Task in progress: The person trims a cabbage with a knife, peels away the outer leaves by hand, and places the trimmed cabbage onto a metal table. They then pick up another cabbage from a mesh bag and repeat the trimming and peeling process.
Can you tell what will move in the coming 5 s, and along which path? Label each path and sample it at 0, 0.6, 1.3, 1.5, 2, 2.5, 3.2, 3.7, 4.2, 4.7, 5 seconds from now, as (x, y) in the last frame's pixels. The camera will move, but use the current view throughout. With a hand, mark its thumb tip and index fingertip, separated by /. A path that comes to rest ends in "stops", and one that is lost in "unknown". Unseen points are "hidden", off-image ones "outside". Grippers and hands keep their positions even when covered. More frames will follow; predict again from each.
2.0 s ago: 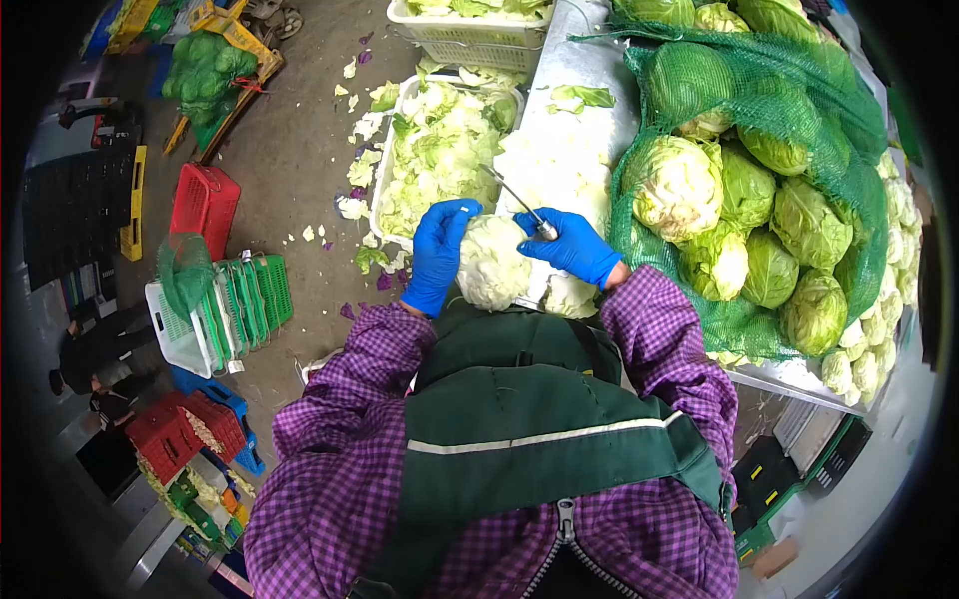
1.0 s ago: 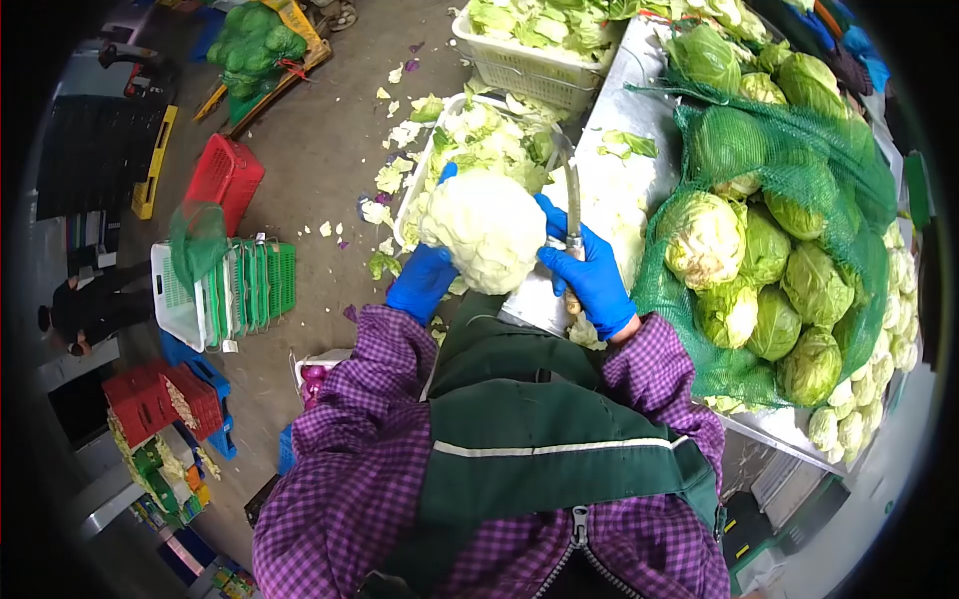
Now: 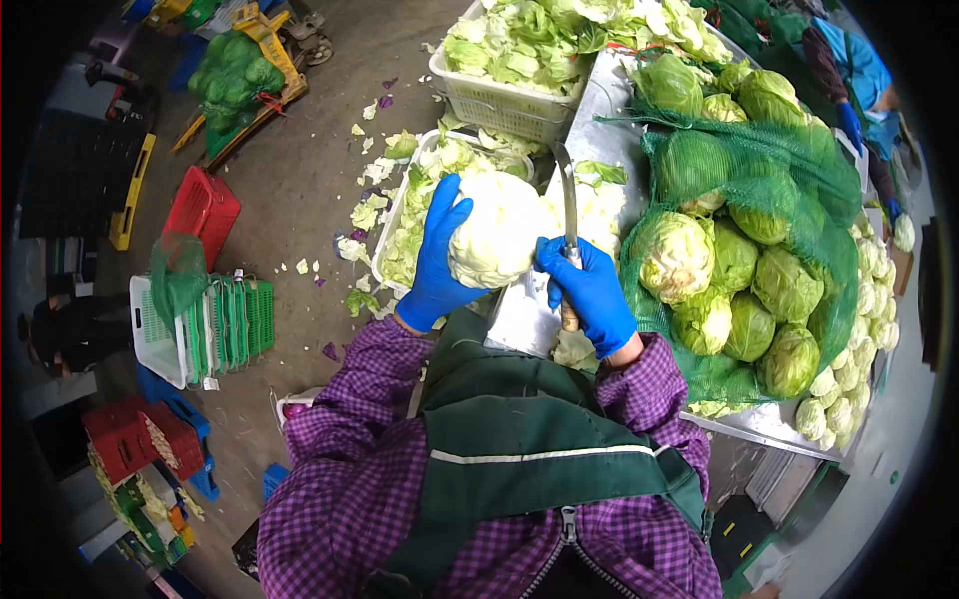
pale trimmed cabbage: (494, 229) (470, 244) (499, 272) (496, 261) (437, 285) (404, 276) (447, 264) (446, 274) (462, 294) (473, 336) (485, 345)
curved knife with wooden handle: (571, 237) (543, 262) (552, 235) (552, 231) (459, 239) (476, 219) (499, 279) (507, 273) (518, 216) (498, 288) (517, 251)
left hand: (510, 273)/(473, 202) (467, 291)/(447, 203) (495, 315)/(488, 219) (498, 308)/(476, 218) (456, 317)/(415, 241) (370, 267)/(391, 231) (402, 250)/(426, 240) (426, 254)/(437, 226) (432, 285)/(463, 244) (452, 336)/(491, 289) (474, 363)/(522, 297)
right hand: (541, 258)/(537, 252) (569, 296)/(559, 255) (538, 258)/(542, 224) (538, 248)/(540, 228) (449, 257)/(445, 237) (506, 237)/(478, 206) (533, 298)/(510, 263) (534, 291)/(512, 257) (491, 246)/(493, 219) (501, 313)/(474, 275) (511, 281)/(505, 265)

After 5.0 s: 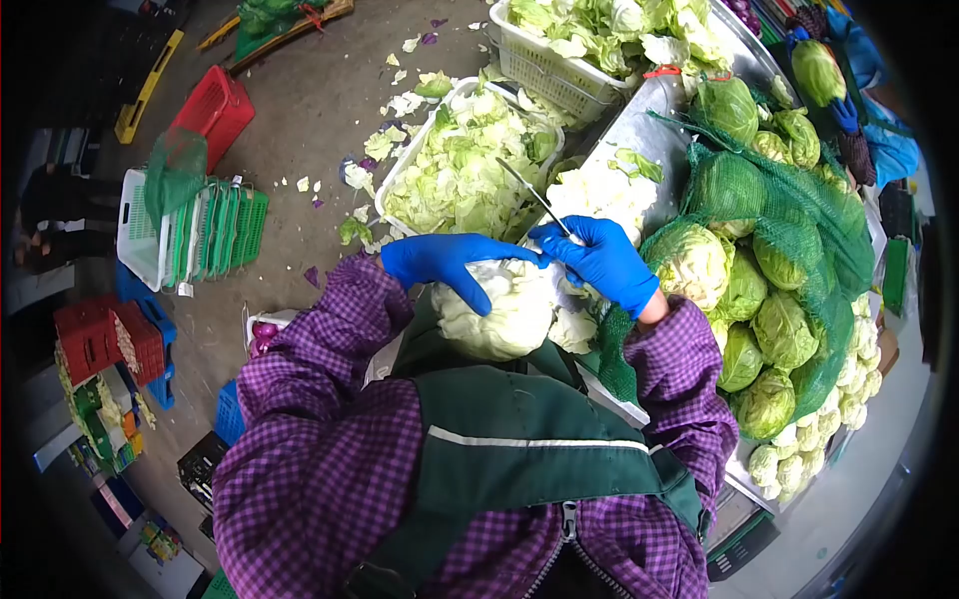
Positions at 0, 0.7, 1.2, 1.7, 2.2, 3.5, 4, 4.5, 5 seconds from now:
pale trimmed cabbage: (496, 307) (497, 315) (490, 288) (489, 264) (540, 205) (634, 273) (645, 304) (695, 358) (735, 504)
curved knife with wooden handle: (554, 219) (556, 247) (548, 236) (603, 222) (616, 243) (695, 305) (694, 329) (713, 426) (704, 521)
left hand: (481, 323)/(543, 266) (502, 327)/(542, 257) (491, 241)/(509, 254) (487, 245)/(509, 229) (494, 178)/(543, 183) (618, 371)/(603, 196) (627, 380)/(622, 248) (661, 387)/(690, 326) (725, 517)/(750, 492)
right hand: (542, 248)/(536, 229) (532, 287)/(537, 280) (533, 264)/(528, 238) (575, 219)/(578, 200) (609, 225)/(605, 201) (634, 322)/(661, 284) (638, 353)/(668, 314) (689, 443)/(703, 411) (709, 521)/(714, 505)

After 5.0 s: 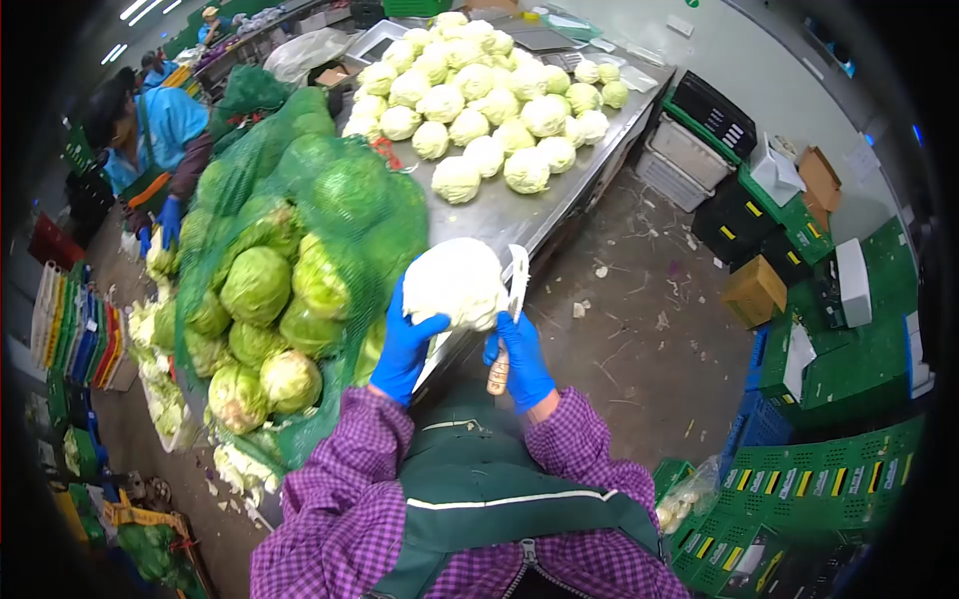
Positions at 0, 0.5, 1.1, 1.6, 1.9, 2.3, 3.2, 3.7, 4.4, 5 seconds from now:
pale trimmed cabbage: (454, 285) (517, 50) (519, 49) hidden hidden hidden hidden hidden hidden hidden
curved knife with wooden handle: (511, 317) (577, 252) (596, 236) (559, 264) (508, 311) (351, 371) (207, 460) (251, 478) (245, 475) (203, 450)
green cabbage with pale, browned base: (238, 397) (238, 397) (238, 397) (238, 397) (236, 398) (247, 401) (264, 492) (259, 500) (254, 494) (262, 501)
left hand: (443, 319)/(423, 269) (524, 53)/(492, 43) (529, 45)/(508, 39) (403, 196)/(395, 183) (265, 373)/(233, 386) (242, 405)/(203, 418) (236, 521)/(245, 510) (237, 502)/(207, 504) (216, 487)/(207, 491) (235, 512)/(210, 507)
right hand: (495, 318)/(489, 304) (567, 233)/(560, 233) (584, 236)/(581, 235) (562, 280)/(553, 261) (517, 331)/(504, 316) (360, 393)/(347, 376) (213, 476)/(212, 469) (259, 487)/(248, 476) (251, 477)/(253, 473) (193, 456)/(210, 467)

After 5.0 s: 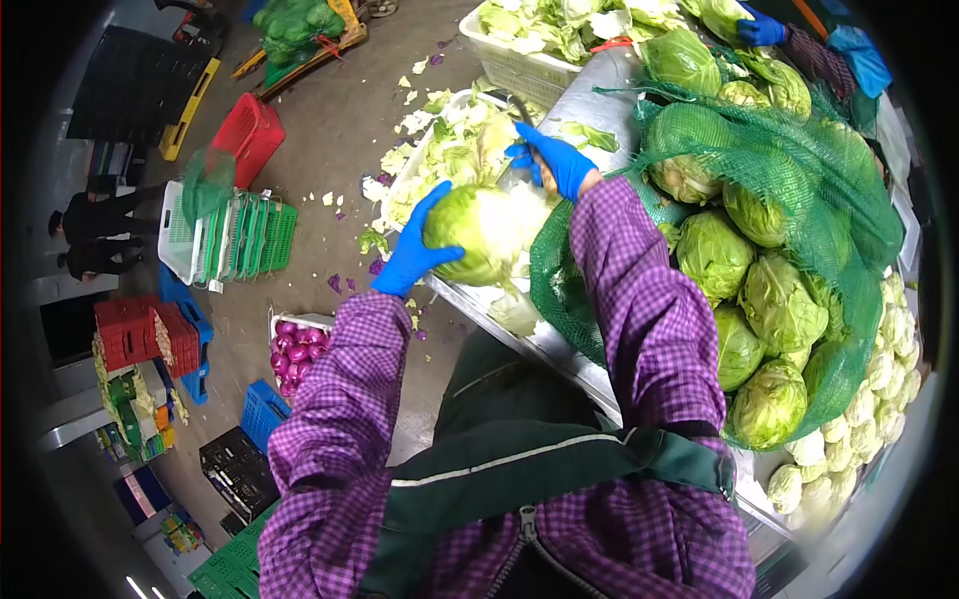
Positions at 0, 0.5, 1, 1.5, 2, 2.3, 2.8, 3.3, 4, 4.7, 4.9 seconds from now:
curved knife with wooden handle: (533, 147) (522, 211) (555, 204) (534, 182) (583, 184) (507, 176) (542, 196) (569, 176) (550, 158) (533, 177) (559, 152)
green cabbage with pale, browned base: (477, 234) (470, 232) (500, 238) (488, 229) (482, 245) (474, 232) (481, 235) (488, 235) (517, 232) (510, 222) (516, 224)
left hand: (467, 252)/(447, 187) (466, 239)/(430, 219) (498, 251)/(458, 218) (483, 229)/(467, 198) (481, 234)/(445, 205) (483, 221)/(450, 188) (478, 233)/(451, 198) (487, 231)/(445, 195) (527, 248)/(488, 178) (549, 244)/(476, 183) (547, 250)/(469, 189)
right hand: (517, 132)/(507, 158) (524, 238)/(529, 213) (556, 209)/(562, 200) (537, 198)/(551, 186) (572, 212)/(601, 168) (511, 209)/(514, 169) (544, 226)/(554, 178) (571, 191)/(566, 199) (552, 168)/(557, 151) (545, 189)/(542, 155) (562, 160)/(567, 138)

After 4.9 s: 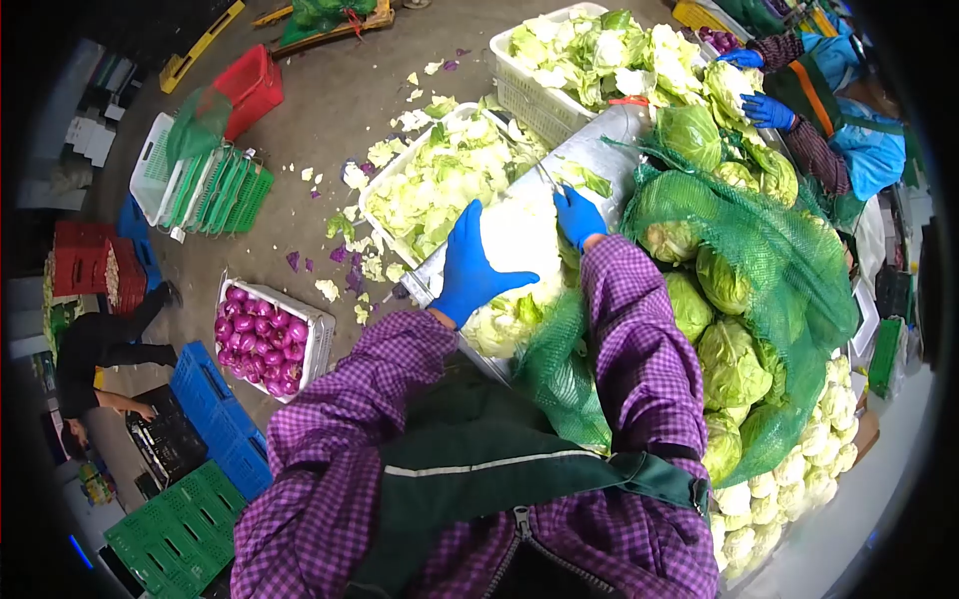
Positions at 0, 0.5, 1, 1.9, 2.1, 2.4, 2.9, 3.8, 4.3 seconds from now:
curved knife with wooden handle: (556, 187) (545, 256) (556, 208) (574, 229) (546, 258) (537, 261) (531, 244) (530, 266) (563, 240)
green cabbage with pale, browned base: (517, 247) (527, 233) (498, 255) (498, 253) (505, 236) (509, 247) (500, 246) (505, 248) (505, 261)
left hand: (531, 277)/(473, 203) (525, 275)/(500, 192) (508, 299)/(465, 221) (500, 302)/(446, 223) (507, 282)/(487, 189) (523, 286)/(505, 205) (527, 277)/(492, 207) (515, 292)/(493, 206) (477, 295)/(502, 212)
right hand: (557, 196)/(567, 177) (539, 268)/(560, 230) (554, 218)/(553, 209) (561, 229)/(568, 214) (534, 272)/(555, 240) (532, 272)/(562, 238) (531, 253)/(556, 220) (524, 279)/(555, 243) (554, 245)/(564, 238)

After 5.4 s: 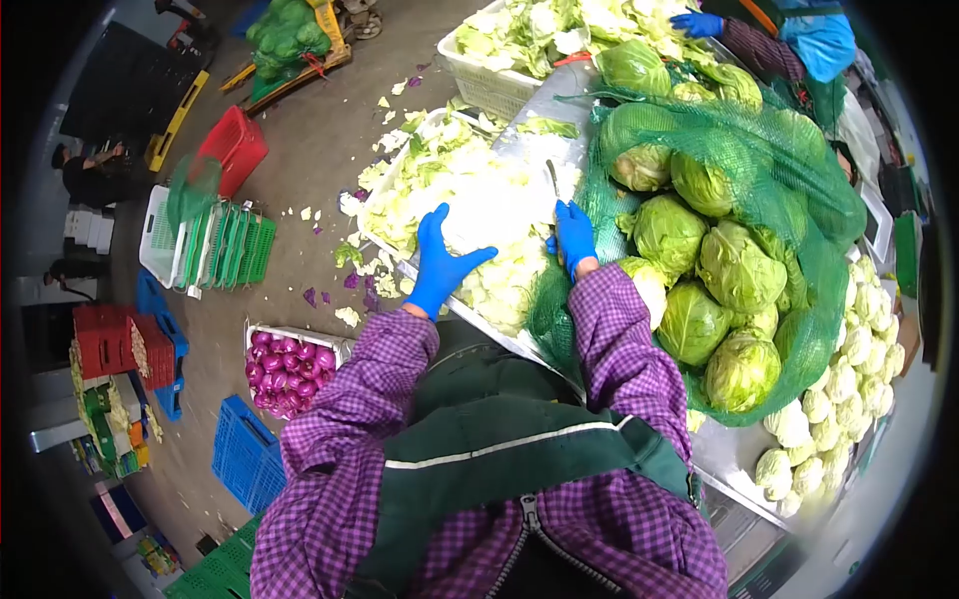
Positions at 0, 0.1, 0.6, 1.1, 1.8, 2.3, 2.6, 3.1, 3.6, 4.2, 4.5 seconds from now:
curved knife with wooden handle: (557, 192) (559, 183) (539, 197) (556, 208) (522, 185) (510, 207) (521, 207) (523, 199) (548, 208) (558, 211) (565, 200)
green cabbage with pale, browned base: (479, 219) (487, 210) (498, 228) (481, 220) (468, 214) (471, 198) (476, 194) (477, 190) (486, 198) (547, 173) (548, 166)
left hand: (490, 254)/(443, 210) (502, 228)/(450, 188) (514, 260)/(485, 196) (483, 249)/(457, 192) (468, 232)/(442, 186) (470, 197)/(441, 172) (469, 201)/(442, 176) (481, 191)/(437, 180) (487, 244)/(450, 179) (551, 214)/(521, 135) (557, 205)/(530, 136)
right hand: (554, 202)/(559, 201) (559, 200)/(566, 194) (515, 210)/(530, 203) (541, 232)/(548, 226) (498, 193)/(514, 186) (478, 234)/(513, 196) (498, 230)/(516, 211) (491, 221)/(521, 191) (531, 231)/(538, 215) (558, 238)/(567, 218) (566, 225)/(574, 216)

